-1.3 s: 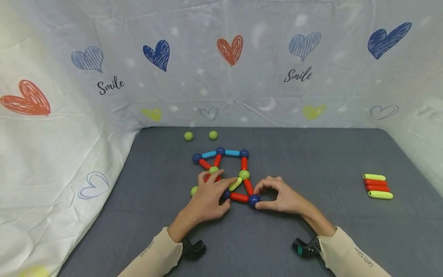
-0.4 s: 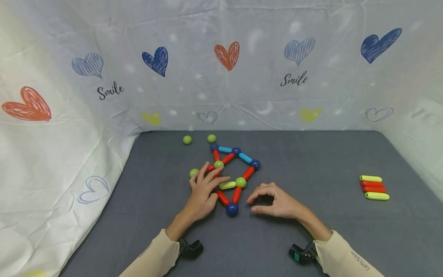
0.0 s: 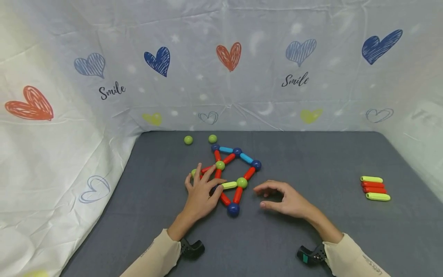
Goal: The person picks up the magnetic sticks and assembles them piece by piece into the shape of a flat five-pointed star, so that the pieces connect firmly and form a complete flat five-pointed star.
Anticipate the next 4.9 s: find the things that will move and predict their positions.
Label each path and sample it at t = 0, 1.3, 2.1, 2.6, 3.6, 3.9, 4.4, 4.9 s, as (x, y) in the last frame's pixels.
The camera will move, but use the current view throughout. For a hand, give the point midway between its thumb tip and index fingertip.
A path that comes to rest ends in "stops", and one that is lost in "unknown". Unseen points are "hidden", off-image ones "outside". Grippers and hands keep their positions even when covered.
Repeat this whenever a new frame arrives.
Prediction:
yellow magnetic stick: (378, 197) (377, 196) (336, 186) (302, 177) (291, 176) (290, 176) (280, 181) (267, 187)
red magnetic stick: (375, 191) (374, 191) (337, 181) (302, 173) (289, 171) stops
red magnetic stick: (373, 185) (371, 185) (335, 176) (301, 168) (290, 166) stops
yellow magnetic stick: (372, 179) (371, 179) (331, 171) (297, 164) (287, 162) stops
right hand: (257, 199) (371, 186) (331, 178) (297, 171) (290, 174) (289, 177) (279, 183) (265, 189)

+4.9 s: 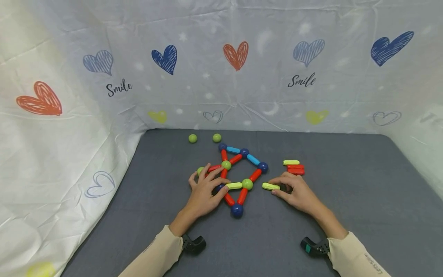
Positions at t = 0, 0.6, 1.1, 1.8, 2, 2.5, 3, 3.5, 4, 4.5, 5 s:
yellow magnetic stick: (271, 187) (261, 189) (261, 189) (261, 189) (261, 189) (261, 189) (261, 189) (261, 189) (261, 188) (261, 187) (261, 193)
red magnetic stick: (296, 172) (296, 172) (291, 173) (284, 174) (278, 176) (274, 176) (271, 178) (269, 178) (269, 178) (269, 178) (261, 183)
right hand: (269, 189) (259, 191) (276, 177) (283, 176) (279, 179) (275, 180) (274, 182) (268, 188) (268, 187) (268, 186) (266, 171)

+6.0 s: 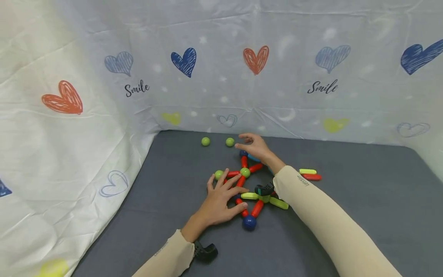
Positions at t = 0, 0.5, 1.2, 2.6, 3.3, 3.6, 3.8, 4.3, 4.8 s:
yellow magnetic stick: (279, 203) (279, 203) (279, 203) (274, 201) (272, 198) stops
green magnetic ball: (230, 142) (230, 142) (235, 142) (282, 167) (290, 193) (289, 198) (288, 200) (287, 203) (286, 203)
right hand: (236, 141) (228, 141) (234, 142) (281, 168) (289, 194) (288, 199) (287, 201) (285, 205) (286, 207)

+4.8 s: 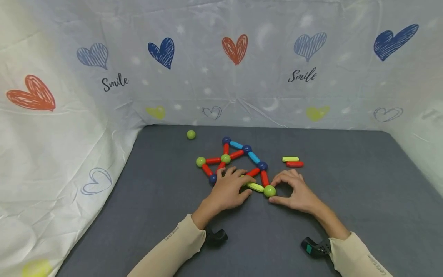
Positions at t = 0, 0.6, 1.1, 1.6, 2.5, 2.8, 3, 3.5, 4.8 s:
yellow magnetic stick: (255, 187) (252, 187) (252, 193) (252, 193) (241, 190) (242, 192) (242, 193) (238, 194) (237, 195)
red magnetic stick: (264, 178) (263, 179) (265, 187) (265, 189) (256, 190) (256, 190) (256, 190) (251, 192) (249, 193)
red magnetic stick: (295, 164) (295, 164) (295, 164) (295, 164) (295, 164) (295, 164) (294, 164) (288, 171) (271, 182)
green magnetic ball: (269, 192) (266, 194) (264, 203) (264, 203) (249, 204) (249, 203) (249, 204) (242, 204) (240, 205)
left hand: (252, 187) (250, 187) (250, 192) (249, 190) (237, 181) (242, 179) (245, 180) (242, 181) (241, 181)
right hand: (269, 195) (269, 192) (262, 193) (263, 189) (265, 184) (284, 168) (291, 167) (287, 173) (270, 182)

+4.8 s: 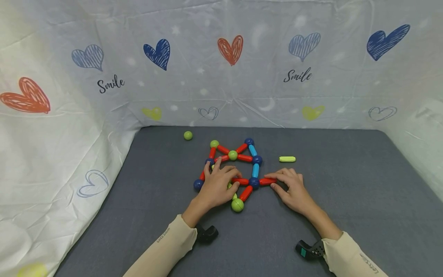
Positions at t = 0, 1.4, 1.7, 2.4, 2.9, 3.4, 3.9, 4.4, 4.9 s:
yellow magnetic stick: (287, 159) (287, 159) (287, 159) (286, 159) (283, 158) (279, 161) (269, 166) stops
right hand: (267, 182) (273, 172) (279, 168) (286, 160) (282, 159) (278, 163) (268, 167) (271, 164) (271, 164)

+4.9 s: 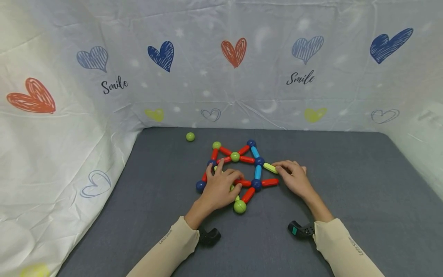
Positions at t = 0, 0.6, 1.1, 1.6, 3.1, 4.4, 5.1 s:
green magnetic ball: (190, 137) (190, 137) (190, 137) (190, 137) (189, 137) (190, 138) (219, 131)
left hand: (241, 183) (232, 177) (212, 179) (215, 180) (213, 183) (214, 181) (216, 179)
right hand: (273, 166) (273, 166) (272, 166) (263, 148) (186, 136) (187, 138) (218, 130)

